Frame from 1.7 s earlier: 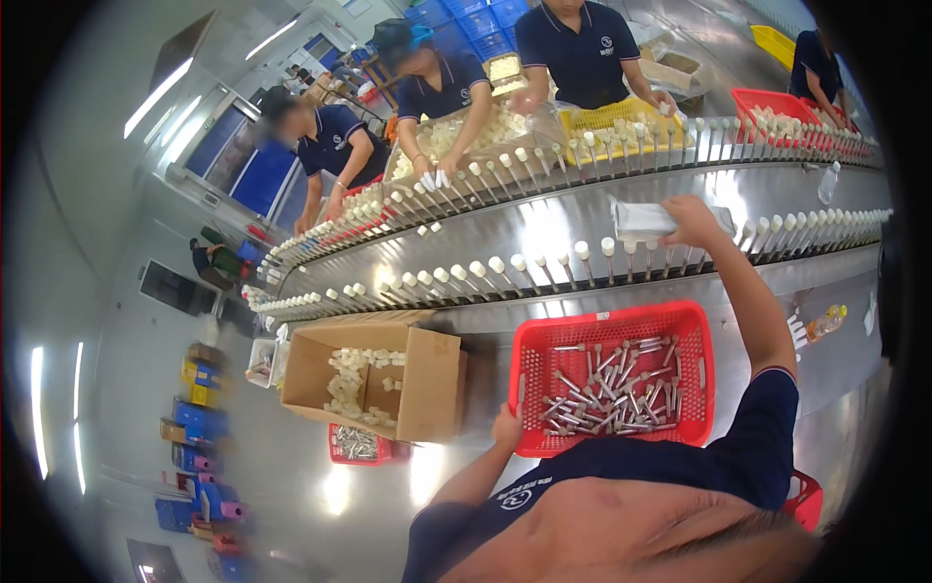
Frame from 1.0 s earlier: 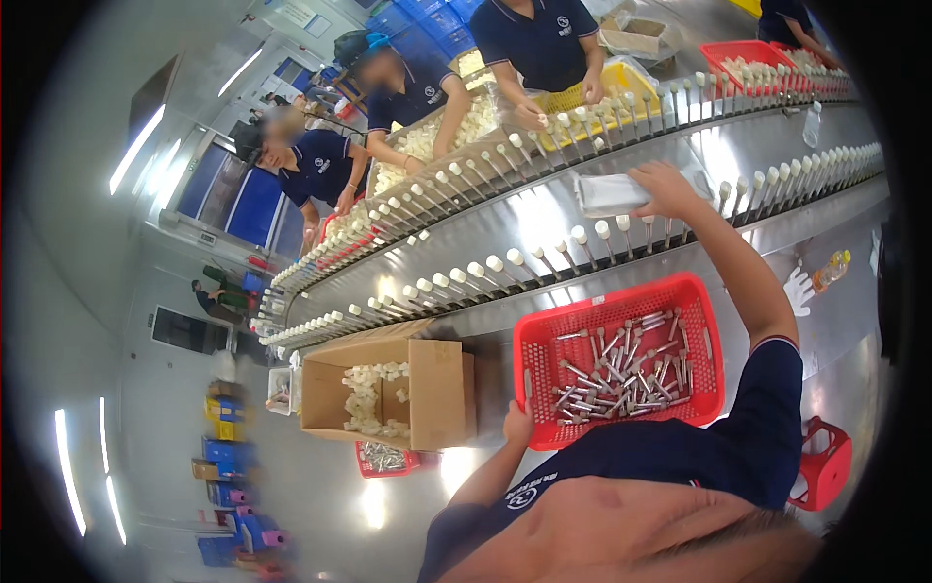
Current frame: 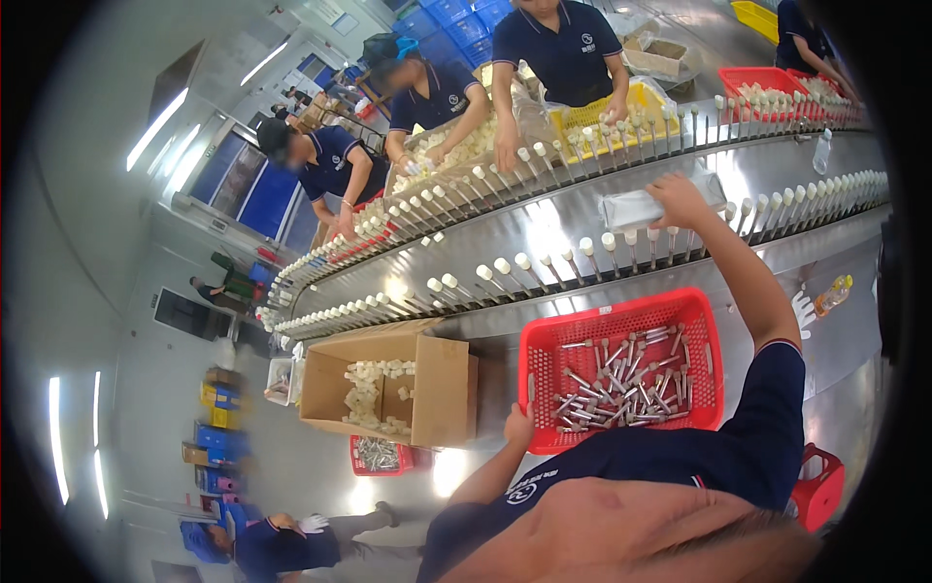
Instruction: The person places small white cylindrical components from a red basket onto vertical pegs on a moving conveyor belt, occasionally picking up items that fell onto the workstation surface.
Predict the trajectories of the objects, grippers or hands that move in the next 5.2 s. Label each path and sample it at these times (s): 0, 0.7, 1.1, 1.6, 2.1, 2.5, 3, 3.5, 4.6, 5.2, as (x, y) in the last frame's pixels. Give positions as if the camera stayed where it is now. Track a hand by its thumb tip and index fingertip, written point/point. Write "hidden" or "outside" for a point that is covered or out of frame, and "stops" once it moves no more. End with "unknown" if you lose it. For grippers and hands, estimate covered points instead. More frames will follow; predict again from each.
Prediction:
white rectangular pressing block: (658, 203) (647, 206) (652, 207) (654, 208) (652, 213) (648, 223) (644, 224) (645, 219) (680, 197) (665, 210)
right hand: (655, 229)/(650, 190) (647, 232)/(640, 190) (651, 235)/(647, 194) (653, 234)/(649, 194) (653, 238)/(647, 196) (647, 249)/(640, 210) (647, 251)/(638, 211) (644, 240)/(639, 204) (685, 225)/(677, 185) (666, 232)/(658, 195)

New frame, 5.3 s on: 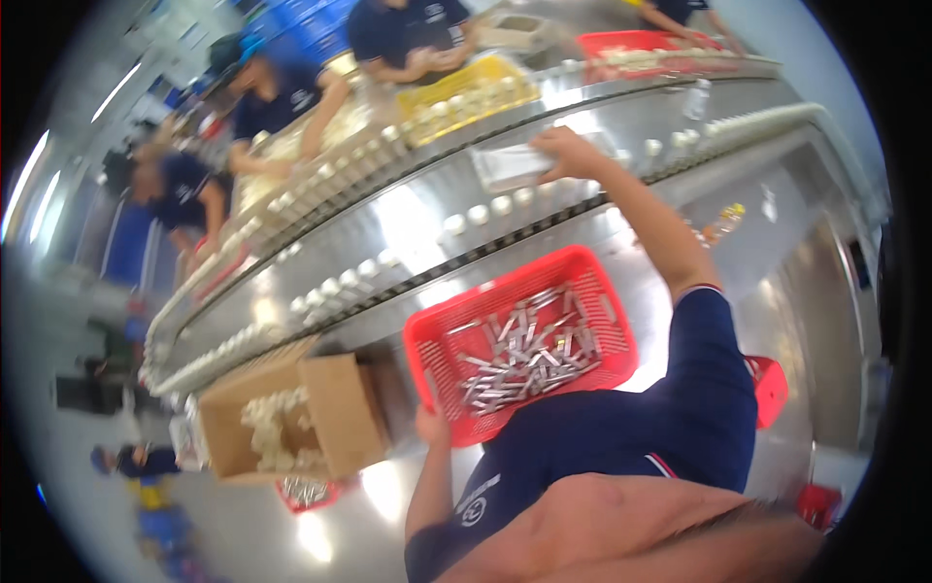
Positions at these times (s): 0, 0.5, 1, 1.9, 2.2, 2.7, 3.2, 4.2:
white rectangular pressing block: (536, 162) (531, 175) (505, 190) (426, 216) (375, 254) (386, 234) (445, 207) (396, 237)
metal peg with cylindrical head: hidden hidden hidden hidden hidden (358, 289) (384, 268) hidden
left hand: (438, 401)/(427, 402) (438, 402)/(422, 401) (441, 400)/(434, 406) (383, 373)/(377, 372) (340, 313)/(327, 314) (361, 296)/(360, 299) (388, 266)/(385, 266) (483, 407)/(480, 404)
right hand: (542, 186)/(530, 147) (545, 194)/(527, 159) (512, 209)/(494, 175) (435, 239)/(415, 203) (380, 274)/(360, 241) (394, 257)/(376, 222) (453, 235)/(437, 197) (400, 258)/(382, 225)

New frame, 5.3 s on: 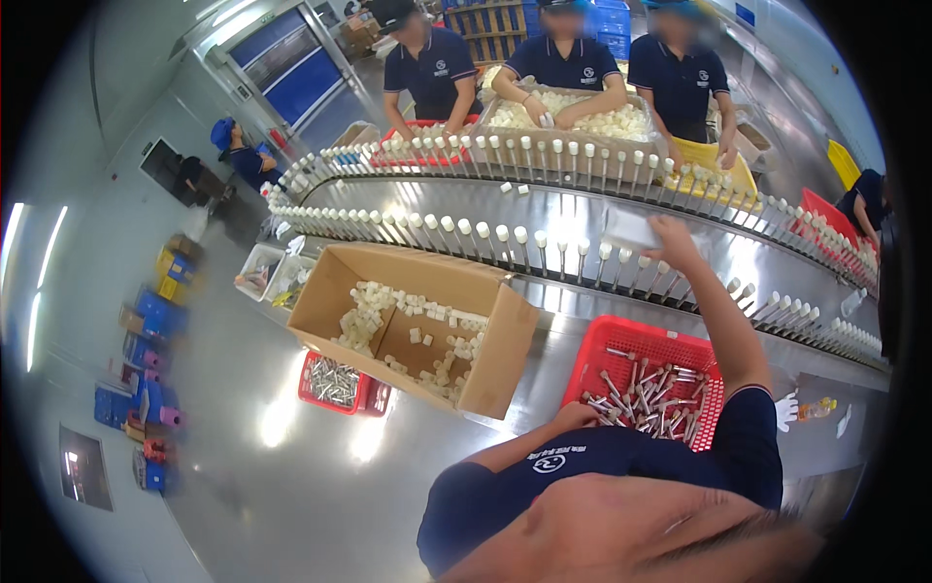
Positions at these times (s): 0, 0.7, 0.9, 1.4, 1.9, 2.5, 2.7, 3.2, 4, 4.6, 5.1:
white rectangular pressing block: (655, 233) (664, 256) (678, 255) (679, 257) (669, 262) (673, 263) (683, 259) (675, 263) (696, 248) (699, 260) (684, 269)
left hand: (595, 425)/(595, 422) (506, 436)/(500, 438) (523, 421)/(517, 422) (547, 417)/(541, 415) (571, 413)/(567, 408) (576, 416)/(574, 410) (579, 419)/(580, 410) (580, 422)/(583, 412) stops
right hand: (645, 259)/(650, 223) (651, 272)/(660, 240) (662, 273)/(670, 241) (665, 276)/(672, 242) (656, 280)/(661, 248) (661, 281)/(665, 248) (672, 278)/(675, 245) (663, 287)/(664, 252) (689, 269)/(694, 234) (693, 279)/(698, 245) (679, 287)/(681, 252)

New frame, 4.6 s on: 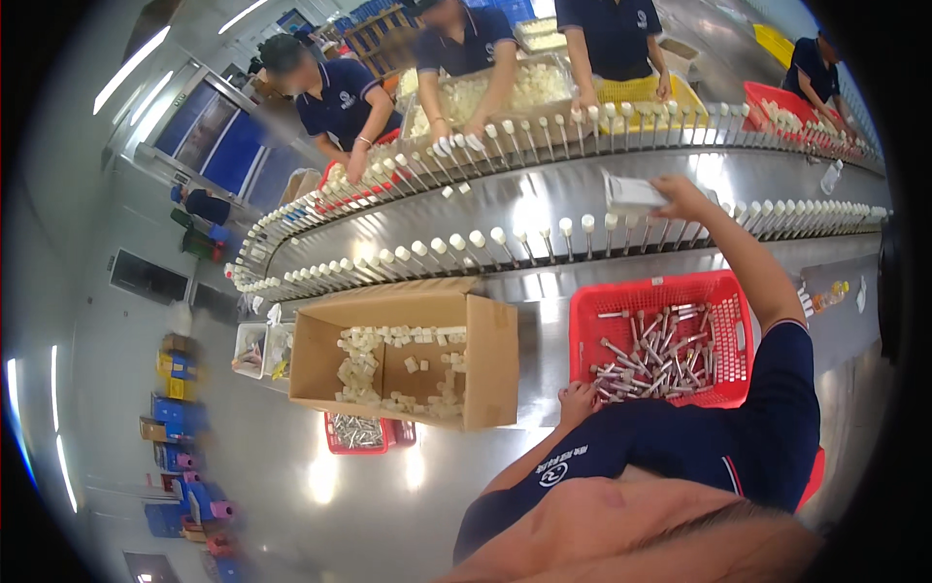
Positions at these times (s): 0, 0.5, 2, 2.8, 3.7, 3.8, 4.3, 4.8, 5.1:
white rectangular pressing block: (655, 195) (644, 210) (644, 201) (631, 191) (604, 207) (617, 207) (601, 200) (635, 201) (612, 210)
right hand: (656, 217)/(650, 180) (645, 230)/(634, 194) (647, 225)/(639, 191) (628, 213)/(619, 176) (600, 230)/(588, 196) (614, 228)/(603, 194) (600, 223)/(588, 186) (632, 221)/(621, 186) (608, 232)/(595, 197)

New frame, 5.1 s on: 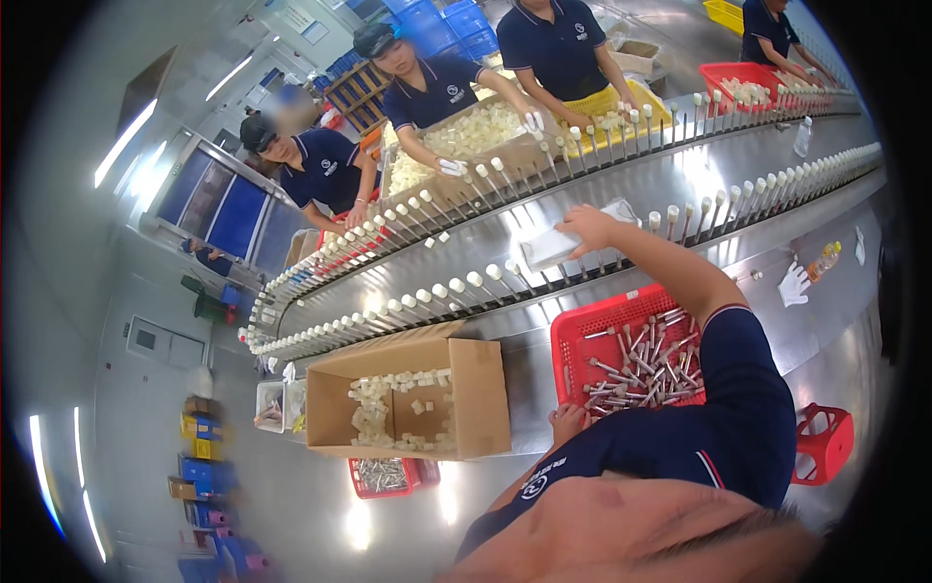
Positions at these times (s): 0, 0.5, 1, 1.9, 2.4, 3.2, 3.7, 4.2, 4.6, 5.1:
white rectangular pressing block: (575, 236) (596, 215) (612, 222) (594, 195) (606, 220) (603, 230) (605, 220) (580, 212) (614, 213) (591, 223)
right hand: (573, 259)/(557, 227) (598, 237)/(583, 202) (613, 243)/(598, 211) (601, 215)/(586, 180) (610, 239)/(594, 208) (607, 247)/(590, 217) (603, 245)/(591, 204) (578, 236)/(567, 200) (613, 232)/(603, 197) (590, 248)/(580, 215)

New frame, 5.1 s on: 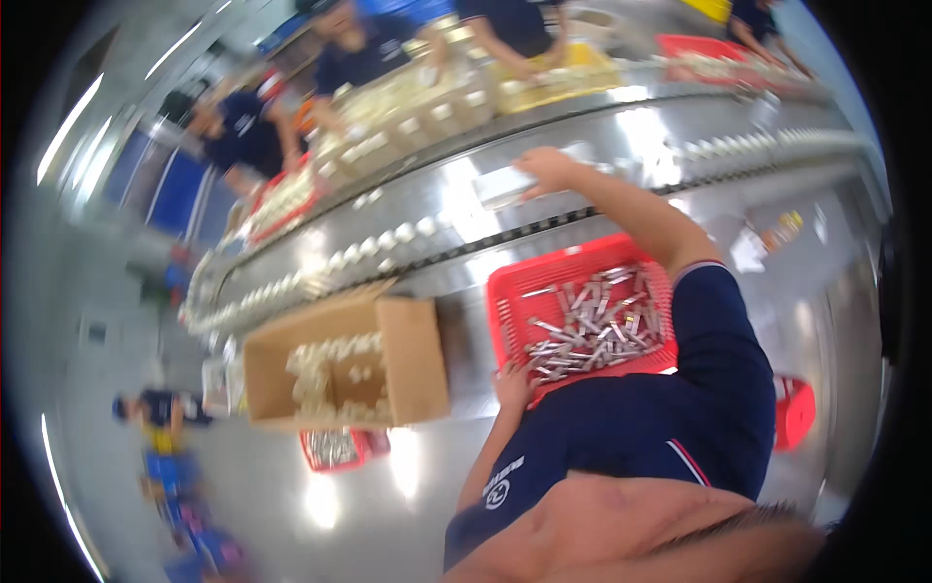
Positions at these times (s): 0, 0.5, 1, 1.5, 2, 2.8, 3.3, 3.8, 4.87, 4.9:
white rectangular pressing block: (529, 175) (553, 163) (571, 157) (581, 162) (537, 158) (498, 181) (536, 175) (517, 186) (549, 166) (546, 161)
metal peg with cylindrical head: hidden hidden hidden hidden hidden hidden (395, 235) (535, 333) hidden hidden
left hand: (536, 380)/(531, 363) (529, 379)/(524, 371) (526, 380)/(521, 374) (535, 378)/(531, 364) (536, 376)/(532, 366) (405, 280)/(395, 274) (403, 234)/(400, 236) (540, 340)/(536, 343) (549, 373)/(544, 373) (549, 373)/(544, 372)
right hand: (528, 201)/(517, 166) (548, 185)/(542, 151) (570, 181)/(562, 145) (571, 186)/(561, 150) (538, 184)/(525, 142) (499, 204)/(483, 166) (537, 198)/(524, 158) (515, 213)/(503, 175) (548, 189)/(536, 148) (547, 184)/(535, 144)

